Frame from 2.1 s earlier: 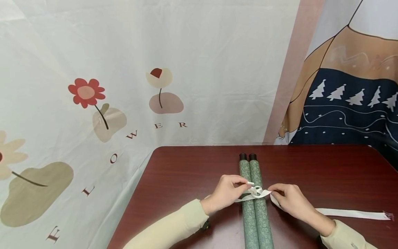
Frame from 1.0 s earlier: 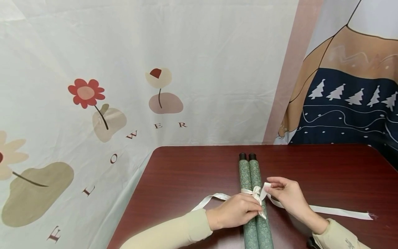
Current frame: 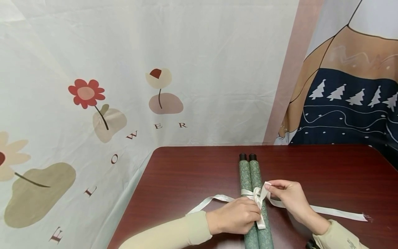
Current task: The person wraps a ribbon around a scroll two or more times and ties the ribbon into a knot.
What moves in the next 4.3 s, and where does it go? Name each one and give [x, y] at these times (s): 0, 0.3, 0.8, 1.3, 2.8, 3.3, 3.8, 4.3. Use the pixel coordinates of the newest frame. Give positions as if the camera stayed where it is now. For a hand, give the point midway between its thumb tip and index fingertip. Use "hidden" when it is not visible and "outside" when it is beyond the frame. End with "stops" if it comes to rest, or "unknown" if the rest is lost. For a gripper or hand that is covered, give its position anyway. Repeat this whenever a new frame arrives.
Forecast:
left hand: [251, 221] [251, 218] [249, 190] [249, 194] [252, 187] [254, 191] [253, 195] [253, 197]
right hand: [261, 185] [261, 185] [262, 184] [262, 187] [252, 193] stops

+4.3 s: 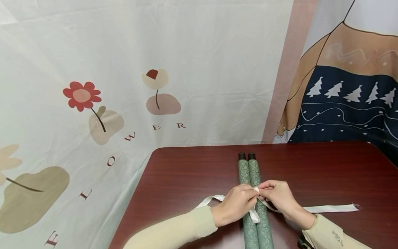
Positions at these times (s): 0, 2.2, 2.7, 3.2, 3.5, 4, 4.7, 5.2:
left hand: [252, 197] [248, 201] [250, 212] [248, 218] [250, 216] [243, 215] [233, 211] [225, 208]
right hand: [252, 191] [248, 192] [251, 185] [253, 183] [256, 180] [263, 176] [271, 174] [277, 175]

